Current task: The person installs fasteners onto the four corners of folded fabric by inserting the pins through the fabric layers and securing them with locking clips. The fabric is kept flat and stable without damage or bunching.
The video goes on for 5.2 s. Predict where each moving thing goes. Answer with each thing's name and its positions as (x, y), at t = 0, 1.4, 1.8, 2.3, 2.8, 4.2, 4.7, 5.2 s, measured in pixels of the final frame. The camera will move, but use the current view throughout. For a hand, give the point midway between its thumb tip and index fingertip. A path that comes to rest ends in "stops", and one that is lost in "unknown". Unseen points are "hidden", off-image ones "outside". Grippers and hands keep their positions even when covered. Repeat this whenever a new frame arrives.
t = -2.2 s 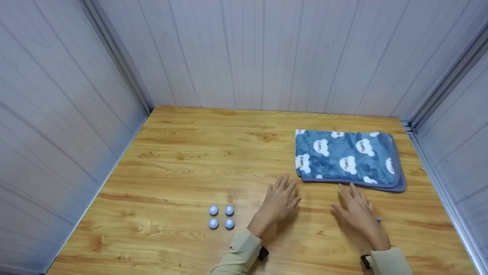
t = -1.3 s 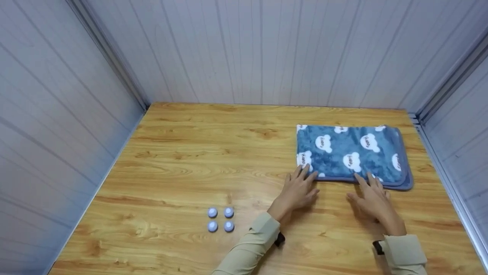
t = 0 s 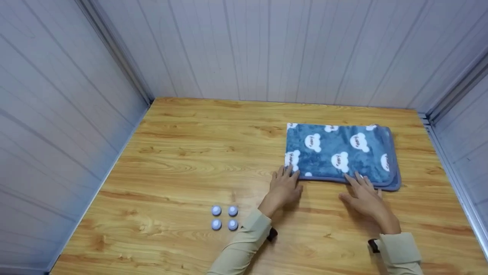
blue folded blanket with white bears: (341, 155) (310, 164) (308, 169) (307, 176) (308, 180) (309, 189) stops
left hand: (298, 175) (264, 186) (261, 195) (259, 203) (258, 208) (268, 215) (307, 221) (330, 233)
right hand: (340, 181) (327, 194) (327, 202) (326, 210) (328, 216) (333, 229) (349, 232) (382, 235)

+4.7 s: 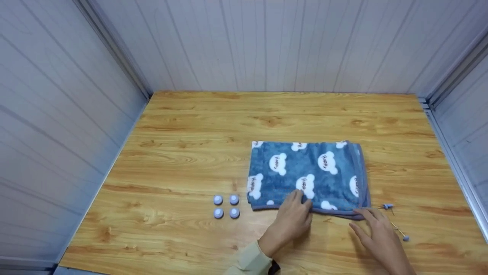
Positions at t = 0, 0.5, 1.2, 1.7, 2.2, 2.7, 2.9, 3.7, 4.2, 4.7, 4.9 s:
fastener pin: (393, 225) (393, 225) (393, 225) hidden hidden hidden hidden (368, 196) (353, 182) (348, 180) (347, 180)
left hand: (307, 207) (330, 218) (347, 219) (354, 216) (348, 200) (346, 195) (344, 193) (345, 180) (341, 175) stops
right hand: (348, 215) (380, 217) (388, 227) (387, 232) (387, 229) (383, 223) (382, 217) (369, 195) (355, 183) (347, 178) (346, 176)

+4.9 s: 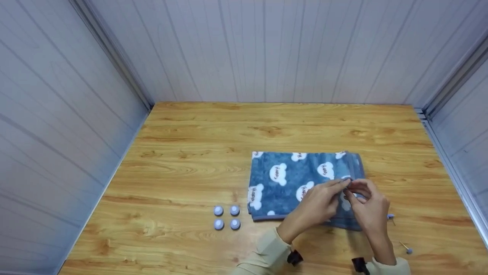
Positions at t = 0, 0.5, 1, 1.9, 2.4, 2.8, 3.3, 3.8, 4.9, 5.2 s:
round pale blue locking clip: (235, 224) (235, 224) (235, 224) (235, 224) (235, 224) (235, 224) (237, 224) (239, 225) (250, 219) (255, 216)
left hand: (343, 185) (344, 192) (344, 201) (306, 204) (287, 206) (268, 213) (251, 215) (241, 221) (250, 217) (254, 216)

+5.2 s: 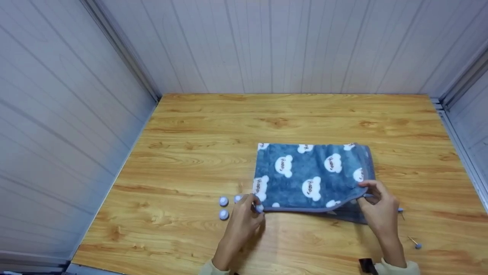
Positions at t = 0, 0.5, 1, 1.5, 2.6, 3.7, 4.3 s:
round pale blue locking clip: (259, 208) (267, 202) (277, 195) (288, 191) (311, 185) (333, 183) (338, 185)
left hand: (258, 208) (268, 202) (277, 195) (289, 191) (313, 185) (333, 183) (339, 183)

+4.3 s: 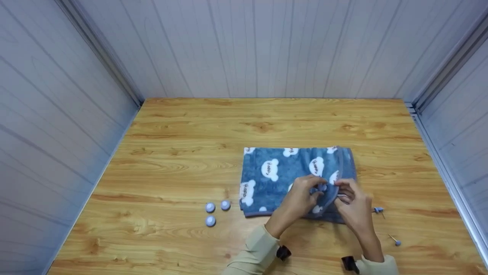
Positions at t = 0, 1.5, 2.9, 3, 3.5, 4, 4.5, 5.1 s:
left hand: (323, 186) (295, 166) (308, 183) (314, 187) (328, 199) (339, 209) (343, 213) (341, 215)
right hand: (331, 188) (321, 156) (324, 171) (327, 174) (346, 182) (371, 189) (370, 207) (370, 213)

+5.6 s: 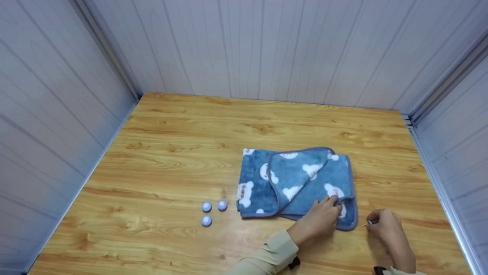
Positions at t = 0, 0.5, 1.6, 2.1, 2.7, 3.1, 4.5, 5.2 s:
fastener pin with blue head: (368, 224) (366, 224) (367, 215) (356, 202) (345, 191) (340, 188) hidden hidden
left hand: (336, 213) (334, 204) (335, 194) (334, 188) (332, 184) (332, 184) (319, 198) unknown
right hand: (366, 224) (362, 225) (365, 212) (355, 201) (345, 190) (340, 187) (338, 187) unknown

